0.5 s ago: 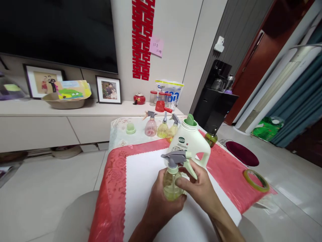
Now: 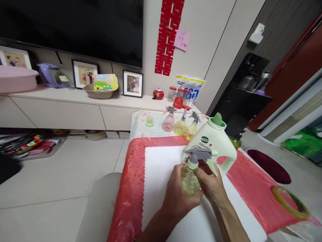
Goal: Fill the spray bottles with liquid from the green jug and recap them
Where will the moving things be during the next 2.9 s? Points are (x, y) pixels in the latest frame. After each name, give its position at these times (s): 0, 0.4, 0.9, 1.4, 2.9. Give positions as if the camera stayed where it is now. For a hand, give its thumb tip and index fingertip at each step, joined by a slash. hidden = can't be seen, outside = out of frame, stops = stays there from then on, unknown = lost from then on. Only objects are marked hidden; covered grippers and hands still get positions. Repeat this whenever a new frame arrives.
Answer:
yellow translucent spray bottle: (190, 180) (198, 202) (199, 205) (192, 199) (181, 179)
gray and pale green trigger spray head: (199, 155) (202, 158) (201, 156) (195, 144) (156, 164)
left hand: (201, 192)/(189, 169) (213, 216)/(207, 169) (205, 232)/(212, 182) (182, 194)/(199, 174) (177, 185)/(184, 160)
right hand: (194, 168)/(193, 155) (204, 171)/(194, 151) (205, 173)/(194, 156) (201, 157)/(192, 143) unknown

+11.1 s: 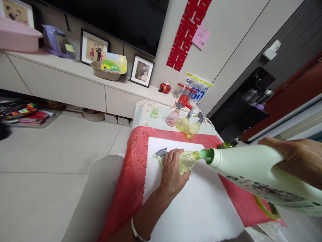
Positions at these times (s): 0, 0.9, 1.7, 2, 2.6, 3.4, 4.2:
yellow translucent spray bottle: (185, 161) (185, 161) (176, 151) (173, 149) (163, 146) (163, 146) (190, 165)
gray and pale green trigger spray head: (161, 153) (161, 153) (161, 153) hidden hidden (177, 162) (320, 175)
pale green detergent jug: (264, 173) (263, 173) (235, 147) (218, 141) (214, 142) stops
left hand: (184, 169)/(185, 151) (184, 169)/(184, 150) (184, 158)/(171, 141) (182, 154)/(167, 138) (174, 150)/(156, 136) (174, 149)/(156, 136) (191, 177)/(189, 154)
right hand: (276, 165)/(258, 153) (280, 165)/(260, 153) (247, 148)/(247, 145) (222, 147)/(225, 145) (215, 158)/(225, 150) (176, 166)/(174, 166) (301, 176)/(305, 180)

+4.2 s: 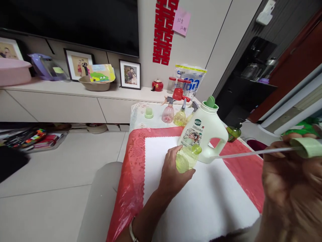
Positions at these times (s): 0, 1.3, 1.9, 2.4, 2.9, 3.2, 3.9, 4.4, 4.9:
gray and pale green trigger spray head: (307, 147) (208, 145) (199, 142) (194, 141) (193, 139) (195, 137) (193, 137) (193, 137) (197, 140)
right hand: (304, 149)/(307, 154) (201, 154)/(205, 145) (197, 149)/(198, 140) (200, 146)/(196, 141) (199, 147)/(198, 149) (194, 149)/(196, 140) (195, 146)/(194, 141) (195, 147)/(196, 142) (200, 145)/(198, 141)

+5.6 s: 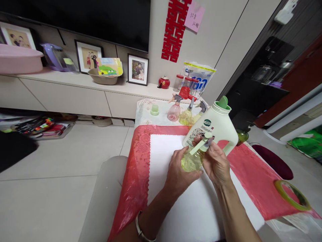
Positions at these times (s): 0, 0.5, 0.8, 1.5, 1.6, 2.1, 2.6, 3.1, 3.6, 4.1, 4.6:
yellow translucent spray bottle: (192, 161) (192, 160) (192, 160) (190, 159) (188, 159) (186, 163) (190, 165) stops
gray and pale green trigger spray head: (206, 141) (206, 136) (207, 136) (205, 138) (203, 140) (197, 143) (195, 144) (198, 148) (200, 150) (191, 148) (190, 148)
left hand: (200, 172)/(190, 148) (201, 173)/(190, 148) (200, 173)/(190, 148) (196, 171)/(188, 149) (195, 171)/(187, 150) (192, 162)/(189, 146) (199, 155)/(193, 148) (200, 158)/(200, 156) (204, 157)/(200, 148) (197, 155)/(194, 147) (195, 155)/(192, 147)
right hand: (209, 147)/(203, 140) (207, 148)/(204, 141) (205, 148)/(203, 140) (200, 148)/(198, 141) (198, 149)/(196, 142) (191, 155)/(192, 146) (185, 163)/(191, 146) (183, 166)/(186, 152) (182, 167)/(186, 150) stops

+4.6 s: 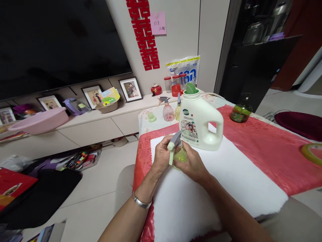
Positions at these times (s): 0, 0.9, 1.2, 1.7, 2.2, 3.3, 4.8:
right hand: (172, 160)/(174, 142) (174, 158)/(176, 141) (174, 159)/(175, 140) (181, 153)/(178, 140) (184, 151)/(180, 143) (184, 149)/(182, 143) (179, 155)/(179, 139)

